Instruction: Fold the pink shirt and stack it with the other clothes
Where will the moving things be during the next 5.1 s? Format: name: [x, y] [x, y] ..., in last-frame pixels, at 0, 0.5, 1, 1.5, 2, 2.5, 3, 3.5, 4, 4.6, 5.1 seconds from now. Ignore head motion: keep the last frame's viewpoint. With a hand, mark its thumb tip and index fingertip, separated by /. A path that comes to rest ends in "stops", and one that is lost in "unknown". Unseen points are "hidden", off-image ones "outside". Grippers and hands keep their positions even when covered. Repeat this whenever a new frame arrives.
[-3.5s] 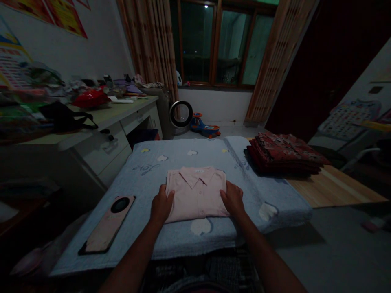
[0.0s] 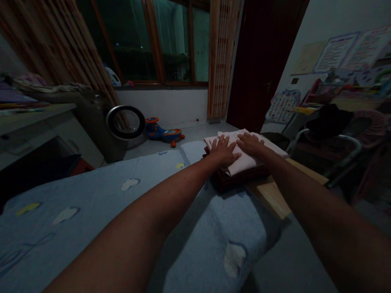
left hand: [240, 153]/[235, 142] [239, 158]/[232, 149] [201, 194]/[199, 178] [123, 255]/[125, 235] [117, 263]/[117, 243] stops

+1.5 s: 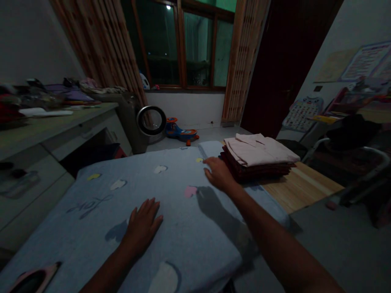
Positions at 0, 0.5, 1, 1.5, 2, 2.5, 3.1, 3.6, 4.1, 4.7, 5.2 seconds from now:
pink collared shirt: [258, 151] [258, 151] [258, 151] [258, 151] [258, 151] [258, 151] [260, 151] [261, 151] [258, 150] [225, 183] [214, 196]
left hand: [159, 217]/[159, 204] [156, 221]/[154, 208] [156, 221]/[154, 208] [156, 221]/[154, 208] [156, 221]/[154, 209] [155, 222]/[154, 209] [154, 222]/[153, 210] [154, 222]/[153, 210] [154, 222]/[153, 210] [175, 192]/[184, 189] [168, 215]/[172, 196]
right hand: [205, 168]/[203, 163] [171, 211]/[170, 205] [170, 210]/[170, 205] [171, 210]/[170, 204] [172, 210]/[170, 204] [174, 213]/[173, 204] [244, 145]/[249, 141] [246, 142]/[245, 142] [243, 137]/[246, 137] [177, 223]/[170, 215] [222, 188]/[218, 187]

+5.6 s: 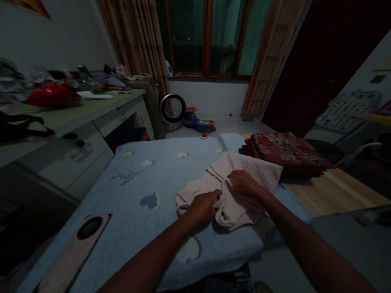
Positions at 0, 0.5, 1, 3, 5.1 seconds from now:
pink collared shirt: [232, 189] [219, 183] [183, 181] [192, 183] [102, 155]
left hand: [216, 210]/[222, 194] [186, 207]/[195, 204] [140, 225]/[148, 217] [162, 178]/[161, 181] [125, 180]/[119, 169]
right hand: [231, 186]/[227, 182] [236, 162]/[233, 162] unknown

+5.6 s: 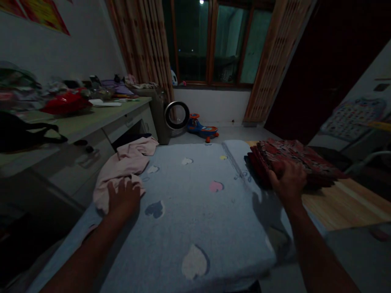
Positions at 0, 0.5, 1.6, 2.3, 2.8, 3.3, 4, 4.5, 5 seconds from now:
red shirt with large floral print: [294, 159] [295, 161] [227, 206] [200, 203] [200, 208] [204, 195] [201, 200] [200, 214] [200, 212]
left hand: [140, 191]/[142, 187] [209, 192]/[211, 186] [201, 214]/[212, 209] [155, 234]/[169, 220] [165, 226]/[168, 203] [164, 218]/[170, 206] [164, 212]/[174, 205] [160, 232]/[173, 215] [164, 224]/[177, 201]
right hand: [269, 170]/[276, 162] [265, 165]/[263, 166] [234, 198]/[230, 199] [232, 178]/[233, 179] [227, 192]/[222, 181] unknown

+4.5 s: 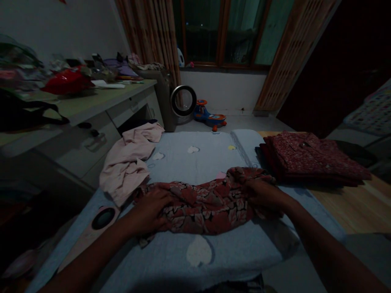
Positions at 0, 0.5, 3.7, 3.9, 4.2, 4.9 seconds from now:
red shirt with large floral print: [206, 205] [205, 202] [128, 149] [129, 150] [127, 154] [127, 154]
red speckled shirt: [315, 157] [315, 157] [315, 157] [315, 157] [315, 157] [326, 156]
left hand: [165, 219]/[178, 204] [170, 211]/[183, 189] [132, 171]/[105, 165] [128, 174]/[104, 166] [134, 179]/[114, 167] [211, 184]/[211, 167]
right hand: [251, 199]/[243, 194] [240, 194]/[236, 193] [207, 190]/[204, 182] [207, 190]/[204, 182] [214, 184]/[211, 177] [301, 145]/[295, 146]

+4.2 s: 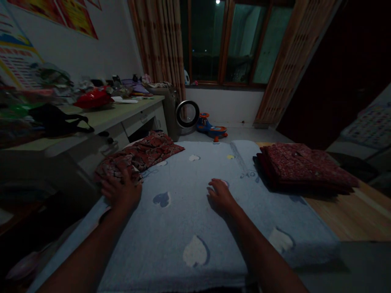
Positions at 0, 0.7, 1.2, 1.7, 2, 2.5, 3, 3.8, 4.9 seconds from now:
red speckled shirt: [305, 165] [311, 163] [232, 191] [239, 197] [223, 207] [201, 200] [200, 201] [200, 195] [174, 153]
left hand: [141, 182]/[125, 170] [210, 188]/[211, 173] [216, 180]/[214, 169] [216, 201]/[224, 197] [190, 226]/[195, 220] [154, 207]/[162, 201] [181, 198]/[192, 187] [167, 173]/[163, 166] [150, 149]/[150, 143]
right hand: [214, 189]/[211, 183] [288, 154]/[284, 154] [238, 181]/[235, 176] [229, 197]/[224, 197] [227, 205]/[225, 200] [252, 159]/[255, 158] [207, 192]/[204, 193] [251, 164]/[252, 161] [206, 143]/[206, 144]

